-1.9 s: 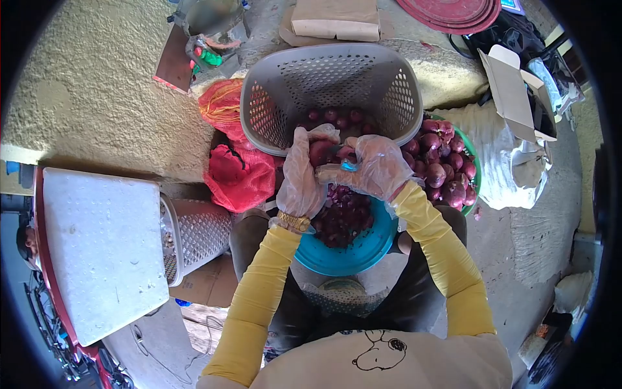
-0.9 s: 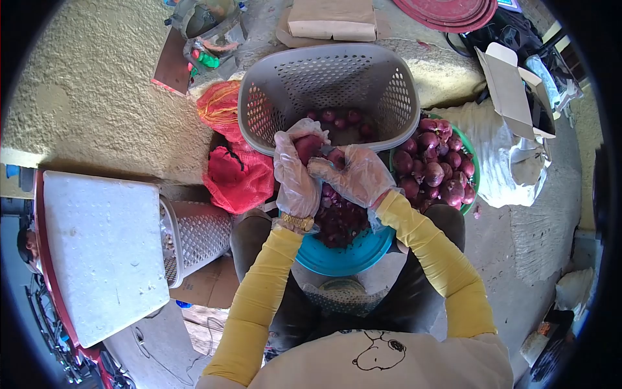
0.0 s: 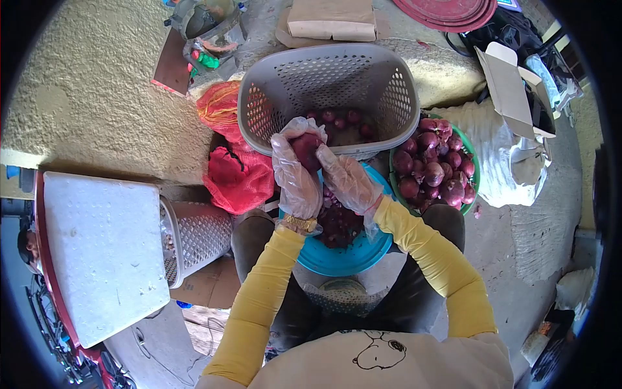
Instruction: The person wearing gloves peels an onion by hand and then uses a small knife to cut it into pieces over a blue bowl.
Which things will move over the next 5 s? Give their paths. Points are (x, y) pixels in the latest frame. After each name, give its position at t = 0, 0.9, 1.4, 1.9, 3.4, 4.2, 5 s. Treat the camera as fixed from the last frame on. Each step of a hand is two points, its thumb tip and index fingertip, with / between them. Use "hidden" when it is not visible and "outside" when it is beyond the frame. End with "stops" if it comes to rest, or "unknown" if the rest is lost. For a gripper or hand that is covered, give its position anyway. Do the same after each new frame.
glossy purple onion: (306, 150) (306, 154) (306, 154) (319, 158) (317, 159) stops
small red-handled knife: hidden (334, 173) (343, 181) (344, 163) (347, 158) (345, 159) (340, 187)
left hand: (273, 141)/(307, 130) (274, 135)/(302, 131) (279, 134)/(304, 134) (294, 136)/(314, 140) (309, 136)/(336, 132) (307, 133)/(333, 129) (291, 130)/(317, 134)
right hand: (316, 161)/(310, 170) (317, 192)/(333, 184) (331, 210)/(346, 176) (329, 179)/(346, 156) (327, 187)/(343, 149) (325, 174)/(341, 176) (328, 210)/(341, 186)

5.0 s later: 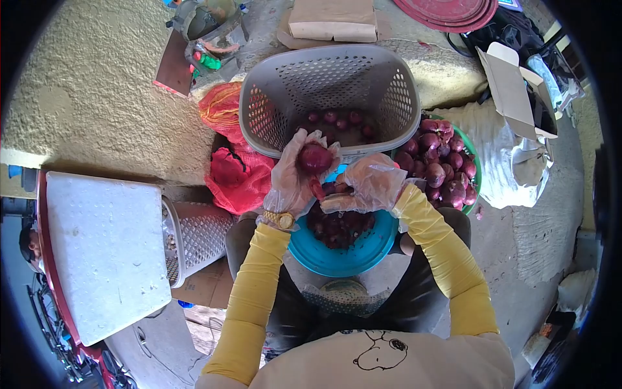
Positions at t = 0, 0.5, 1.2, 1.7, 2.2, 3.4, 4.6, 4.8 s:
glossy purple onion: (314, 159) (306, 149) (317, 158) (318, 157) (314, 157) (317, 160) (306, 152) (296, 150)
small red-handled knife: (340, 188) (339, 191) (348, 154) (346, 155) (342, 172) (341, 168) (341, 169) (343, 196)
left hand: (291, 132)/(317, 135) (284, 133)/(303, 132) (300, 132)/(327, 130) (299, 131)/(329, 132) (290, 130)/(323, 134) (297, 135)/(318, 141) (289, 136)/(304, 134) (280, 136)/(294, 133)
right hand: (328, 210)/(341, 187) (332, 215)/(346, 190) (327, 186)/(346, 144) (326, 180)/(341, 147) (327, 191)/(340, 171) (326, 181)/(334, 161) (325, 181)/(330, 174) (339, 213)/(344, 201)

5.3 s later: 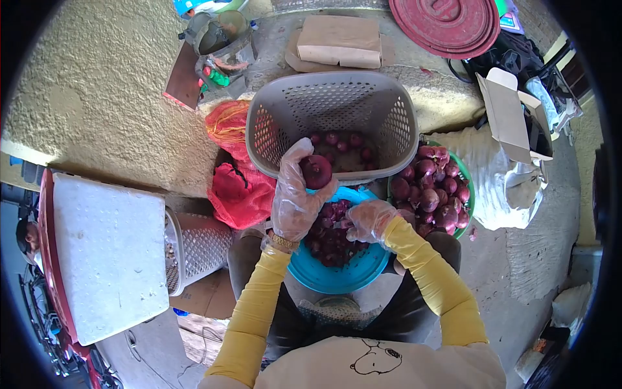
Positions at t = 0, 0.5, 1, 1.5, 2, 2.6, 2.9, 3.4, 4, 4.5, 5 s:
glossy purple onion: (315, 171) (325, 151) hidden hidden hidden hidden hidden hidden hidden hidden hidden
small red-handled knife: hidden hidden hidden hidden (390, 184) (369, 211) (368, 255) (364, 294) (362, 294) (355, 293) (352, 287)
red onion with dull papery skin: hidden hidden hidden (428, 193) (354, 169) (328, 209) (317, 244) (319, 280) (324, 276) (327, 274) (331, 276)
left hand: (334, 182)/(309, 146) (316, 141)/(327, 145) (311, 138)/(324, 139) (314, 138)/(326, 138) (364, 187)/(363, 148) (344, 230)/(329, 187) (337, 264)/(317, 226) (335, 293)/(315, 258) (339, 288)/(315, 259) (340, 285)/(320, 258) (341, 286)/(324, 260)
right hand: (351, 237)/(356, 223) (354, 229)/(358, 222) (416, 194)/(422, 178) (421, 208)/(430, 183) (365, 167)/(361, 165) (347, 200)/(345, 205) (364, 243)/(357, 236) (363, 299)/(359, 275) (362, 306)/(370, 281) (356, 307)/(361, 283) (353, 306)/(359, 282)

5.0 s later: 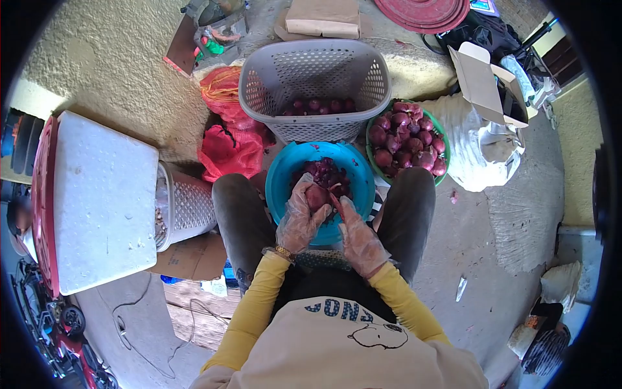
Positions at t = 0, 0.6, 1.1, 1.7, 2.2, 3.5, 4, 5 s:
small red-handled knife: (338, 206) (337, 204) (338, 206) (350, 198) (332, 209) (336, 202) (334, 201) (352, 204)
red onion with dull papery skin: (317, 196) (314, 194) (312, 192) (306, 193) (304, 191) (308, 198) (308, 197) (303, 195)
right hand: (340, 228)/(344, 200) (339, 225)/(343, 197) (340, 224)/(344, 198) (349, 205)/(344, 195) (335, 221)/(332, 200) (340, 214)/(339, 193) (337, 214)/(338, 191) (350, 201)/(341, 196)

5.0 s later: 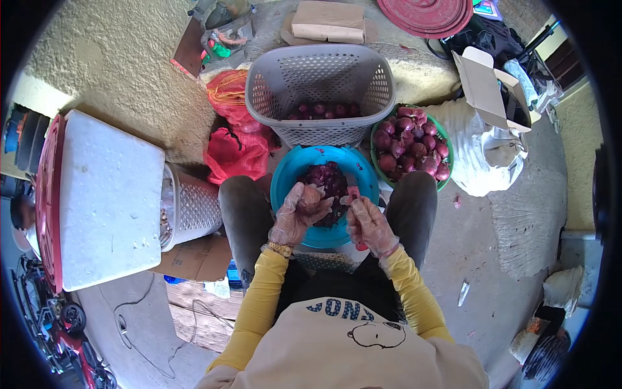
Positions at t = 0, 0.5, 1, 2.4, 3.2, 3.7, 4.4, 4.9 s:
small red-handled knife: (356, 207) (352, 210) (346, 197) (334, 195) (332, 198) (330, 200) (324, 205) (327, 204)
red onion with dull papery skin: (308, 198) (294, 189) (300, 191) (317, 197) (319, 202) (315, 202) (310, 203) (310, 204)
left hand: (297, 186)/(311, 183) (276, 175)/(296, 173) (283, 173)/(305, 176) (300, 173)/(323, 182) (305, 181)/(325, 193) (303, 188)/(316, 192) (305, 185)/(310, 184) (302, 185)/(313, 183)
right hand: (355, 204)/(345, 200) (358, 199)/(342, 198) (352, 206)/(342, 205) (322, 218)/(328, 185) (328, 218)/(341, 196) (317, 218)/(329, 196) (313, 221)/(326, 202) (312, 216)/(328, 207)

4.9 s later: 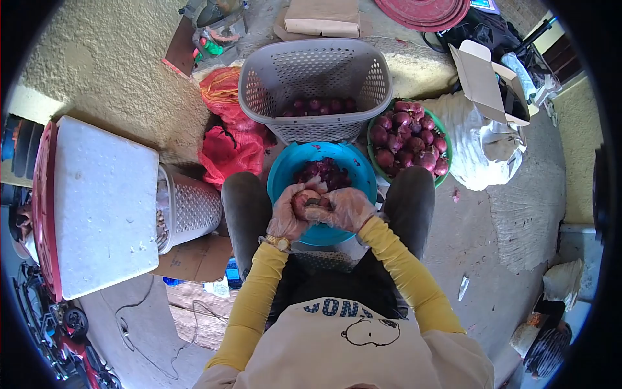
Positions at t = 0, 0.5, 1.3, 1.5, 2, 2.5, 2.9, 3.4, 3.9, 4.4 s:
left hand: (298, 184)/(309, 182) (296, 182)/(304, 185) (295, 178)/(306, 185) (287, 180)/(301, 182) (288, 178)/(306, 181) (294, 176)/(310, 183) (289, 177)/(305, 182) (282, 182)/(296, 183) (292, 175)/(308, 179) (277, 179)/(292, 177)
right hand: (309, 216)/(325, 206) (305, 222)/(320, 205) (305, 221)/(324, 208) (303, 214)/(320, 211) (305, 215)/(323, 211) (308, 219)/(327, 209) (307, 209)/(323, 213) (300, 210)/(316, 215) (306, 209)/(323, 209) (330, 185)/(335, 195)

